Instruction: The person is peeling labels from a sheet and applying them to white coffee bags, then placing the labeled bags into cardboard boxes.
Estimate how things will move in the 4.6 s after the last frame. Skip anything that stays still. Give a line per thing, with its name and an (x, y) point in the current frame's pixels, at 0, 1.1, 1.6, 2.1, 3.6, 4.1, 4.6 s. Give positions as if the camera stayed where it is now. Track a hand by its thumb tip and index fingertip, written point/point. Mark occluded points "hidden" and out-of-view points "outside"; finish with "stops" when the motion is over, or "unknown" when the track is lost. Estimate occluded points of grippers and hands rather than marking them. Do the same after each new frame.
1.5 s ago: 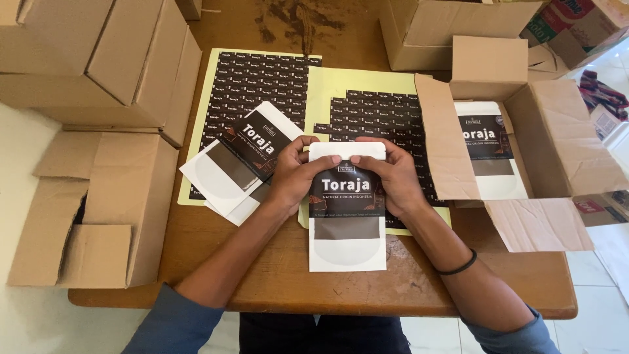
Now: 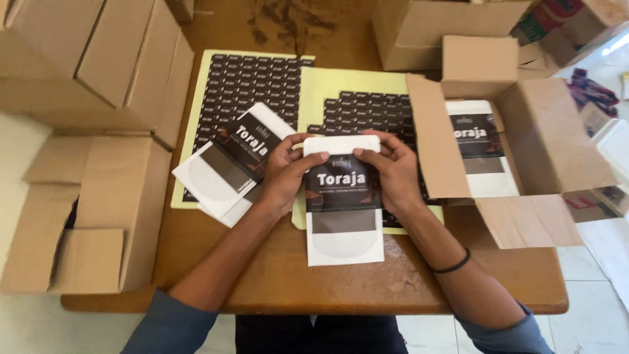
left hand: (327, 156)/(314, 138) (328, 157)/(313, 140) (331, 154)/(316, 139) (328, 154)/(314, 139) (337, 163)/(321, 142) stops
right hand: (353, 153)/(362, 132) (351, 155)/(357, 134) (352, 156)/(360, 133) (348, 156)/(356, 133) (342, 163)/(349, 138) stops

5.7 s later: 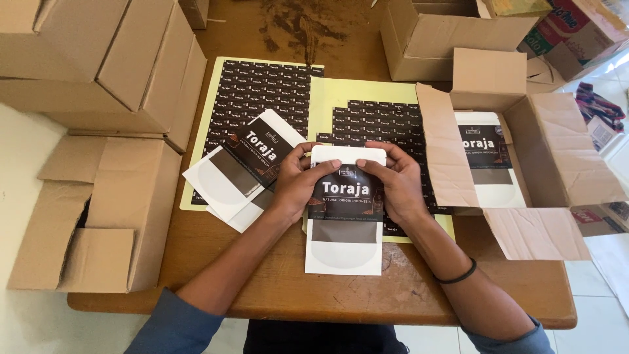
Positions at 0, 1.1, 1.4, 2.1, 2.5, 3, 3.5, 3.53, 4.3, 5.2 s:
left hand: (340, 164)/(325, 149) (334, 160)/(320, 145) (334, 160)/(321, 146) (336, 162)/(323, 147) (329, 158)/(315, 146) (326, 157)/(312, 145) stops
right hand: (356, 165)/(365, 143) (361, 160)/(369, 141) (359, 161)/(367, 142) (359, 162)/(368, 142) (361, 159)/(373, 139) (364, 158)/(374, 141) (371, 155)/(379, 140) stops

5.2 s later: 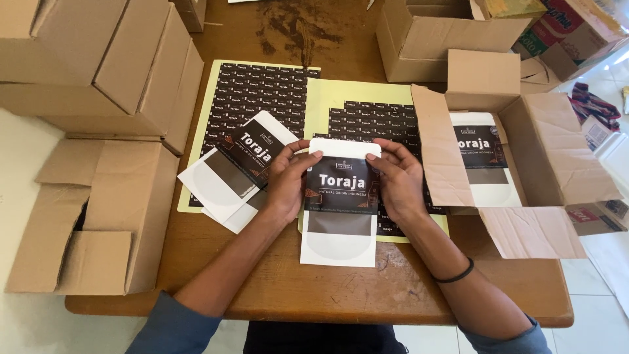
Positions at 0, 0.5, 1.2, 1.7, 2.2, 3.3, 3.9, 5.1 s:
white coffee bag with dark Toraja label: (341, 202) (340, 205) (339, 210) (341, 211) (340, 210) (339, 213) (341, 216) (344, 216)
left hand: (321, 156)/(311, 144) (328, 162)/(316, 147) (332, 163)/(319, 147) (337, 165)/(322, 147) (337, 165)/(320, 148) (342, 172)/(325, 152) stops
right hand: (366, 158)/(374, 139) (357, 164)/(366, 139) (354, 166)/(361, 141) (351, 168)/(359, 143) (348, 169)/(356, 143) (346, 168)/(353, 145) (345, 174)/(351, 147) (347, 169)/(354, 145)

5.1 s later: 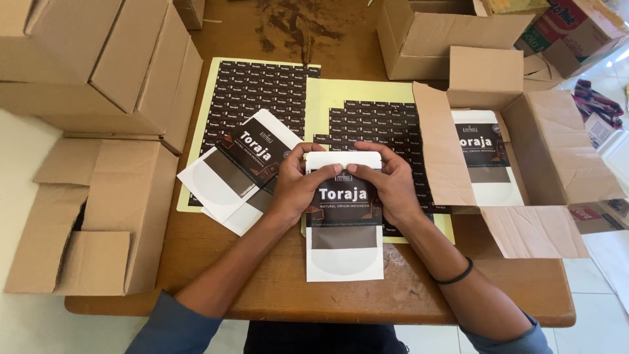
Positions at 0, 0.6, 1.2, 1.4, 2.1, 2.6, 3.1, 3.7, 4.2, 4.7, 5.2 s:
left hand: (339, 169)/(323, 150) (340, 167)/(325, 149) (337, 166)/(322, 149) (338, 166)/(324, 149) (333, 162)/(320, 146) (330, 159)/(318, 145) (325, 154)/(316, 144) (315, 147)/(322, 176) (307, 147)/(318, 176) (309, 149)/(316, 179) (328, 147)/(329, 182)
right hand: (347, 168)/(354, 143) (346, 169)/(355, 143) (350, 164)/(360, 142) (352, 164)/(362, 141) (357, 160)/(367, 139) (357, 161)/(365, 140) (364, 152)/(358, 156) (363, 147)/(353, 164) (367, 142)/(351, 165) (363, 148)/(355, 171) (360, 148)/(354, 174)

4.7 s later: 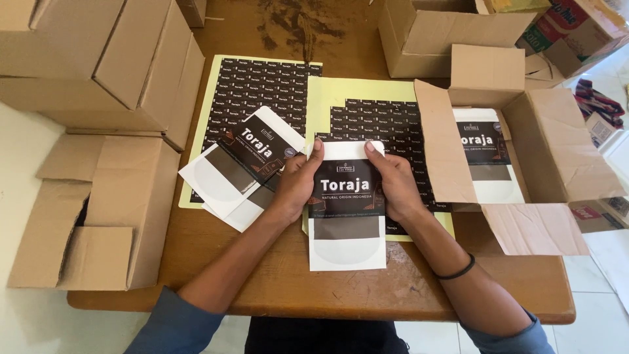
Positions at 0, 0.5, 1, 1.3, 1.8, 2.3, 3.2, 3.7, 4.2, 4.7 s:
left hand: (311, 145)/(318, 176) (331, 143)/(331, 178) (339, 146)/(337, 174) (335, 144)/(336, 168) (348, 159)/(338, 160) (348, 169)/(333, 151) stops
right hand: (365, 145)/(357, 167) (362, 145)/(356, 170) (356, 152)/(352, 172) (357, 150)/(352, 168) (356, 158)/(352, 161) (350, 161)/(348, 161) (348, 163)/(349, 166) (345, 165)/(349, 166) (347, 163)/(349, 166) (347, 159)/(350, 165)

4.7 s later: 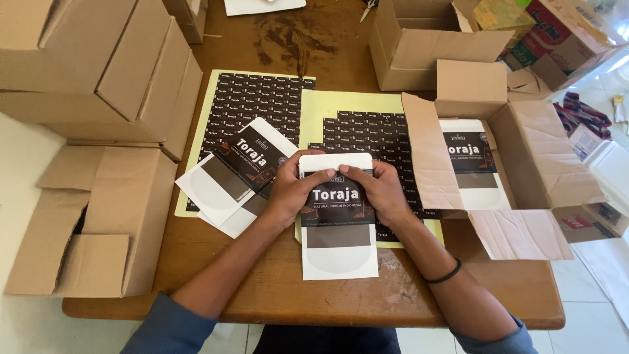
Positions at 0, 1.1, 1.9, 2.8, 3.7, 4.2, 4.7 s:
left hand: (337, 178)/(326, 157) (334, 173)/(326, 168) (336, 171)/(331, 171) (330, 164)/(327, 165) (316, 151)/(316, 165) (327, 160)/(327, 170) (329, 166)/(323, 173)
right hand: (336, 168)/(340, 173) (337, 168)/(340, 173) (338, 169)/(343, 175) (348, 164)/(352, 168) (358, 157)/(357, 162) (346, 157)/(344, 167) (340, 167)/(345, 174)

